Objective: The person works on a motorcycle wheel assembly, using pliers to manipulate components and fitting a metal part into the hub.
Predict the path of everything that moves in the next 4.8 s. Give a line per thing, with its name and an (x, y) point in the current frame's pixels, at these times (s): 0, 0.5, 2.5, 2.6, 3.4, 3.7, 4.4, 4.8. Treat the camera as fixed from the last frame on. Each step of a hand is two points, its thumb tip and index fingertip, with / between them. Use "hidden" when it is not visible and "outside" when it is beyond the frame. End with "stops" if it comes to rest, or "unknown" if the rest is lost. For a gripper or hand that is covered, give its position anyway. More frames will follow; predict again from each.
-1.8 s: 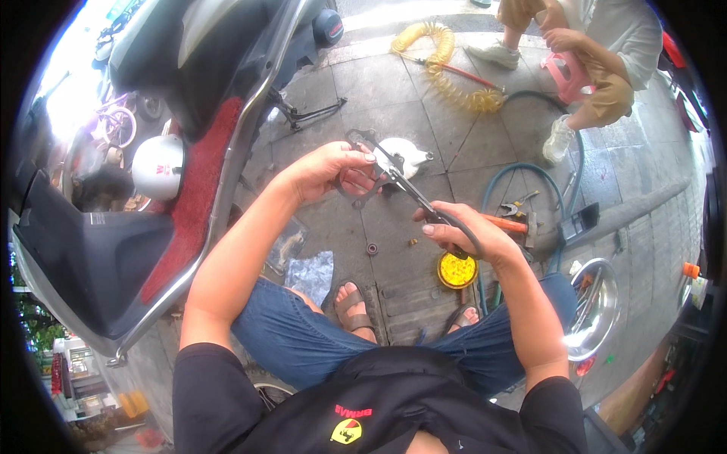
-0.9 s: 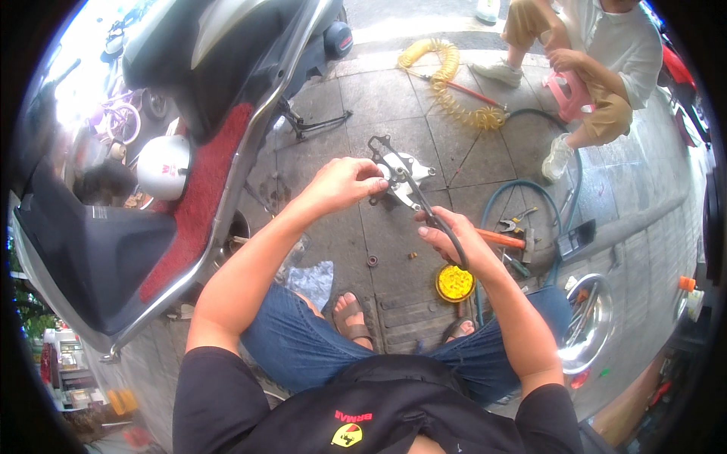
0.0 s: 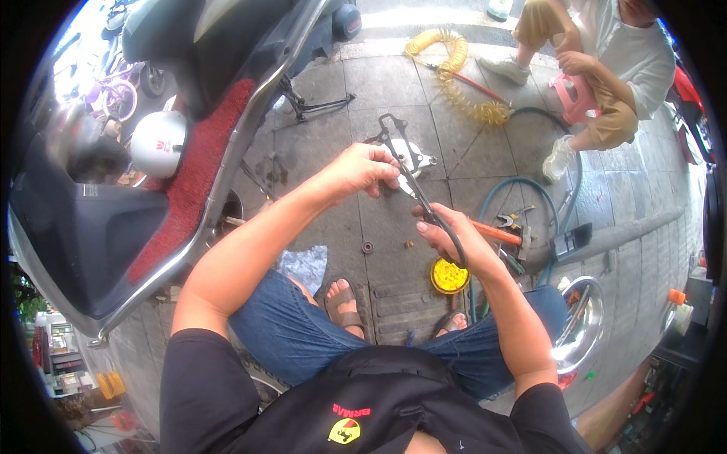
black-handled scissors: (423, 200) (424, 205) (424, 213) (424, 213) (421, 214) (419, 214) (410, 218) (391, 231)
thin dark gasket piece: (392, 142) (392, 144) (387, 159) (386, 159) (384, 160) (382, 161) (374, 171) (370, 191)
left hand: (397, 171)/(397, 171) (398, 171)/(400, 171) (409, 172)/(410, 175) (408, 171)/(411, 175) (407, 167)/(408, 173) (404, 170)/(406, 173) (396, 177)/(397, 181) (369, 180)/(371, 184)
right hand: (420, 228)/(417, 216) (418, 227)/(414, 214) (417, 227)/(413, 214) (417, 227)/(413, 215) (415, 229)/(412, 218) (412, 230)/(409, 219) (404, 234)/(402, 221) (385, 246)/(385, 236)

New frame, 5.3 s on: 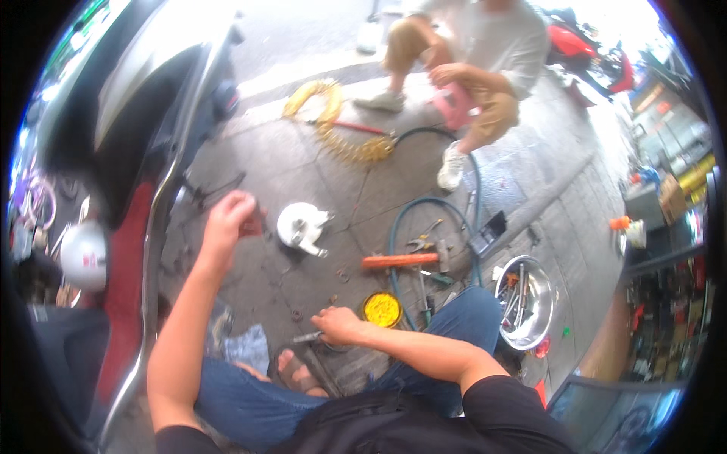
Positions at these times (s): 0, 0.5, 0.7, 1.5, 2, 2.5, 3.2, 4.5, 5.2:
black-handled scissors: (318, 338) (337, 328) stops
thin dark gasket piece: (257, 220) (312, 248) (324, 253) (343, 245) (355, 221) (356, 209) (343, 210) (329, 224) (329, 224)
small round wheel bearing: (298, 317) (298, 317) (298, 317) (282, 308) (297, 219) (310, 226) (342, 234) (333, 225) (331, 228)
left hand: (251, 202)/(254, 205) (303, 235)/(304, 240) (314, 226)/(316, 228) (293, 324)/(287, 309) (313, 240)/(310, 222) (324, 224)/(328, 205) (328, 238)/(328, 215) (311, 224)/(316, 207) (318, 224)/(328, 213)
right hand: (319, 335)/(316, 323) (313, 257)/(312, 254) (329, 257)/(329, 255) (347, 246)/(346, 246) (351, 226)/(353, 225) (359, 207)/(364, 209) (344, 216)/(347, 218) (333, 239)/(329, 208) (337, 240)/(330, 211)

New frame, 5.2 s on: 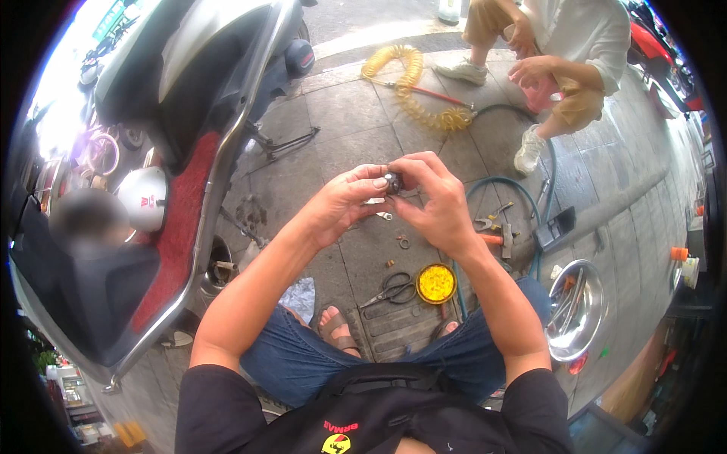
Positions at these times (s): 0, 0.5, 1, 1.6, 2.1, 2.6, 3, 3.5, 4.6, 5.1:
thin dark gasket piece: (393, 182) (390, 185) (383, 193) (388, 198) (394, 200) (401, 204) (398, 215) (392, 229) (380, 212) (382, 207)
small round wheel bearing: (389, 183) (385, 185) (381, 193) (382, 199) (387, 201) (394, 206) (390, 216) (384, 230) (374, 212) (373, 211)
left hand: (382, 180)/(396, 171) (376, 180)/(392, 172) (366, 181)/(384, 176) (376, 181)/(382, 180) (381, 183)/(387, 190) (387, 191)/(394, 196) (388, 202)/(395, 202) (379, 216)/(387, 220) (366, 205)/(379, 203) (375, 218)/(379, 200)
right hand: (399, 199)/(395, 168) (392, 201)/(387, 171) (394, 213)/(380, 174) (394, 215)/(388, 182) (396, 215)/(393, 187) (400, 217)/(399, 190) (398, 224)/(397, 201) (387, 238)/(389, 219) (383, 241)/(387, 189) (391, 207)/(387, 200)

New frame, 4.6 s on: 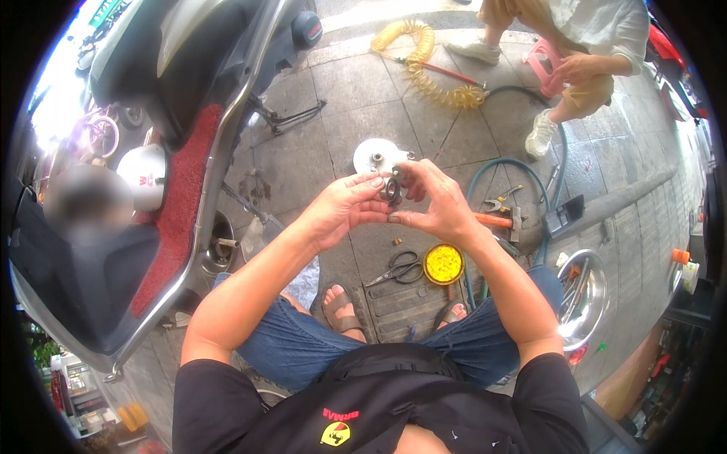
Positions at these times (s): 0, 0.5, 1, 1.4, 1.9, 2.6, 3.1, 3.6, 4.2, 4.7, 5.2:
thin dark gasket piece: (393, 188) (395, 183) (396, 183) (397, 185) (398, 176) (387, 202) (397, 217) (405, 247) (389, 249) (383, 253) (380, 258)
small round wheel bearing: (387, 188) (385, 187) (388, 188) (390, 188) (380, 178) (307, 246) stops
left hand: (379, 181)/(391, 179) (388, 194)/(391, 175) (380, 188)/(389, 176) (387, 191)/(393, 175) (375, 180)/(376, 157) (310, 252)/(308, 237) (323, 224)/(324, 217) (328, 278)/(329, 277) (319, 381)/(302, 383) (353, 400)/(342, 405) (316, 431)/(313, 435)
right hand: (395, 219)/(401, 165) (404, 183)/(399, 176) (405, 177)/(401, 179) (405, 181)/(400, 178) (406, 177)/(402, 179) (397, 195)/(400, 201) (405, 212)/(406, 218) (407, 239)/(409, 243) (386, 240)/(390, 241) (379, 243)/(381, 245) (373, 248)/(376, 250)

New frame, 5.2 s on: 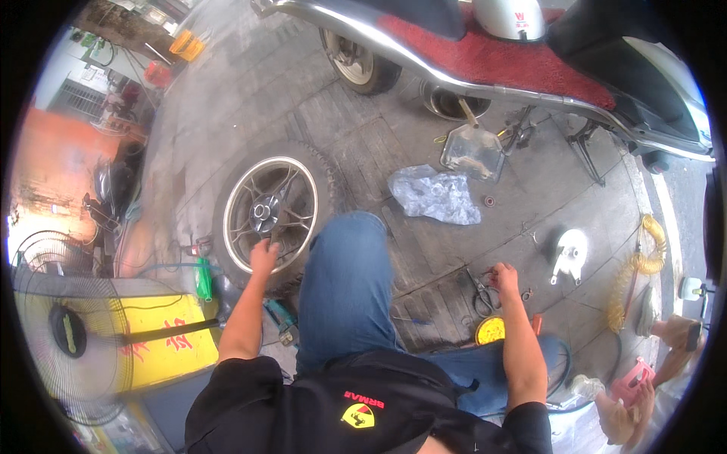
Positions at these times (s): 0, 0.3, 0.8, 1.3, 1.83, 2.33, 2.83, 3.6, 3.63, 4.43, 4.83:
thin dark gasket piece: (487, 272) (492, 270) (455, 264) hidden hidden hidden hidden (424, 213) (421, 210) (407, 193) (409, 192)
spoked motorcycle wheel with tire: (265, 212) (260, 212) (262, 213) (287, 210) (293, 210) (317, 200) (399, 195) stops
left hand: (274, 244)/(265, 240) (248, 230)/(257, 239) (252, 221)/(267, 223) (277, 225)/(294, 225) (281, 227)/(299, 228) (300, 213)/(320, 215) (371, 189)/(388, 197) (388, 198)/(394, 192) (388, 198)/(395, 193) (395, 197)/(400, 190) (397, 194)/(401, 190)
right hand: (496, 263)/(494, 267) (500, 266)/(497, 267) (465, 258)/(464, 263) (353, 206)/(357, 202) (329, 207)/(332, 204) (356, 211)/(359, 209) (428, 242)/(433, 238) (426, 220)/(431, 218) (425, 217)/(430, 214) (409, 196)/(414, 192) (415, 198)/(417, 193)

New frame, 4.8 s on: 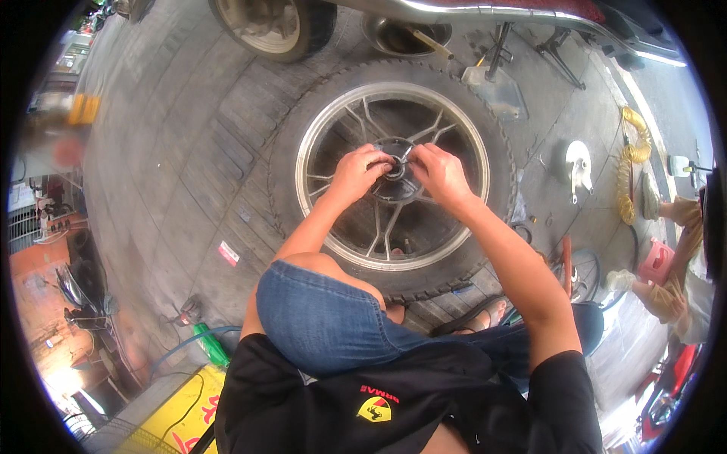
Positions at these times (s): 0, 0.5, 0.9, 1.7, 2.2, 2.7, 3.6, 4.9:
left hand: (388, 169)/(389, 161) (381, 173)/(386, 165) (386, 180)/(387, 171) (390, 180)/(393, 170) (394, 179)/(393, 172) (393, 185)/(392, 170) (394, 182)/(392, 166) (392, 173)/(393, 171)
right hand: (414, 166)/(414, 160) (408, 162)/(408, 159) (403, 161)/(404, 158) (407, 159)/(406, 148) (405, 160)/(401, 151) (404, 157)/(400, 149) (416, 150)/(417, 144) (400, 159)/(392, 154)

